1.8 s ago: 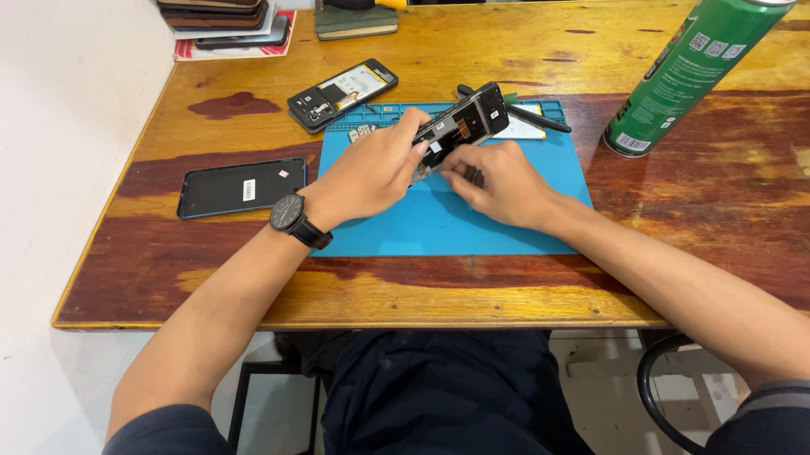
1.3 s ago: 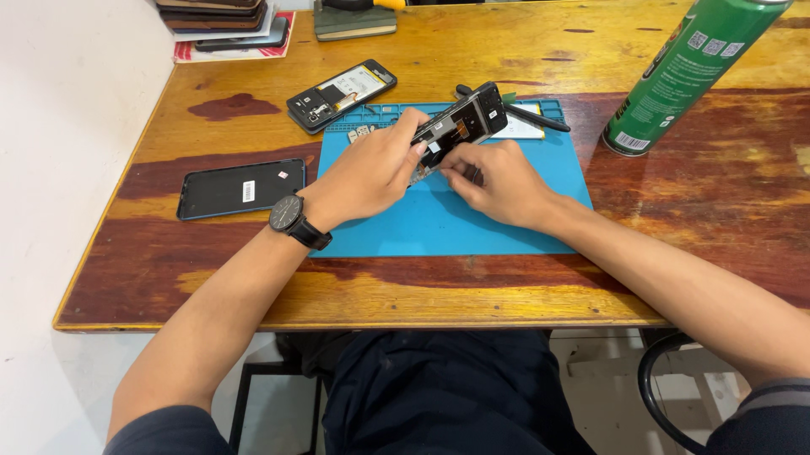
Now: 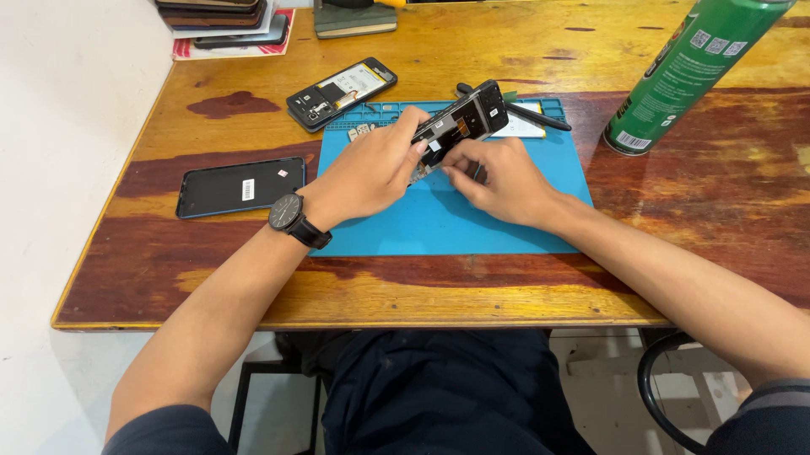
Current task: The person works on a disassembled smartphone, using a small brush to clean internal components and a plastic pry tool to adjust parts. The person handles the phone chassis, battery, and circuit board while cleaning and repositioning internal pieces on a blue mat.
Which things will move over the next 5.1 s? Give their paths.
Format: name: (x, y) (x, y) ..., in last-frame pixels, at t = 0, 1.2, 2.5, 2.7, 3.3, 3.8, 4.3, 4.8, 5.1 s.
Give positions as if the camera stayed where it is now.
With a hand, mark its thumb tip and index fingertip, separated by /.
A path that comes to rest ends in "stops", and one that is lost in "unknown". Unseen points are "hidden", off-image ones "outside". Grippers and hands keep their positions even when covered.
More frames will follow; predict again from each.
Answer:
tiny thin pry tool: (439, 167) (439, 169) (494, 115) stops
right hand: (448, 173)/(447, 168) (448, 178)/(444, 170) (499, 126)/(504, 121) (497, 128)/(504, 124) (498, 129)/(503, 124) (504, 132)/(502, 128) (499, 127)/(498, 121) stops

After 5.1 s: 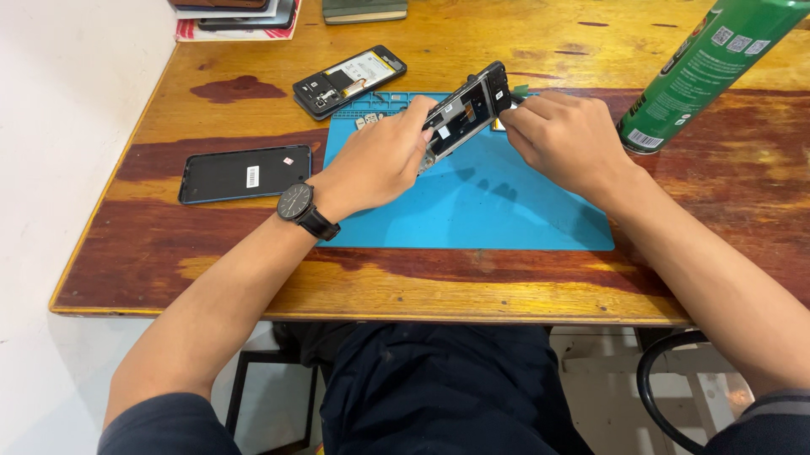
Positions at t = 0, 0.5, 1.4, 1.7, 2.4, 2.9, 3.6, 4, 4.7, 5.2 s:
opened smartphone chassis: (458, 119) (457, 120) (456, 119) (457, 118) (442, 115) (382, 66) (378, 65) (380, 88) (390, 102) (395, 112)
small black brush: (519, 99) (519, 99) (519, 99) (519, 99) (519, 99) (519, 99) (520, 92) (541, 129) (544, 140) (506, 153)
left hand: (429, 134)/(431, 115) (428, 134)/(430, 115) (428, 133)/(430, 115) (428, 134)/(432, 114) (416, 125)/(419, 111) (376, 81)/(368, 71) (370, 79)/(365, 67) (367, 92)/(367, 75) (375, 101)/(369, 92) (381, 108)/(375, 100)
right hand: (509, 124)/(511, 119) (509, 125)/(511, 120) (508, 125)/(512, 121) (483, 144)/(479, 134) (502, 134)/(501, 128) (514, 142)/(509, 132) (545, 104)/(541, 90) (561, 97)/(581, 127) (558, 120)/(567, 124) (519, 129)/(535, 144)

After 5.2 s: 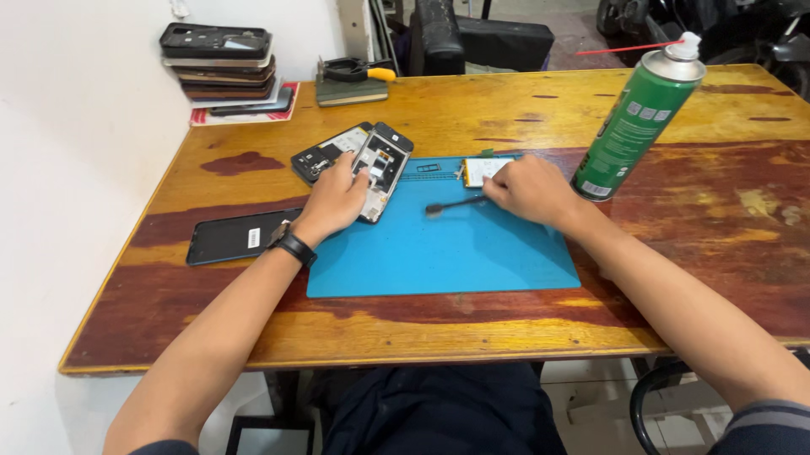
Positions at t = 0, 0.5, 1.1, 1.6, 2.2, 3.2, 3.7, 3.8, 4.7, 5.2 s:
opened smartphone chassis: (377, 172) (378, 175) (378, 175) (369, 164) (361, 159) (364, 162) stops
small black brush: (470, 202) (447, 212) (440, 220) (438, 209) (449, 190) (440, 210) (460, 198) (455, 204) (461, 194) (470, 197)
left hand: (365, 170)/(360, 163) (375, 168)/(360, 172) (373, 167)/(359, 172) (348, 162)/(351, 162) (340, 157)/(350, 161) (344, 158)/(352, 160) (347, 157)/(356, 160) stops
right hand: (485, 181)/(500, 193) (461, 193)/(478, 203) (456, 201)/(476, 213) (452, 193)/(475, 209) (471, 198)/(458, 189) (467, 220)/(437, 203) (469, 194)/(488, 199) (463, 205)/(474, 207) (464, 189)/(479, 204) (475, 194)/(497, 207)

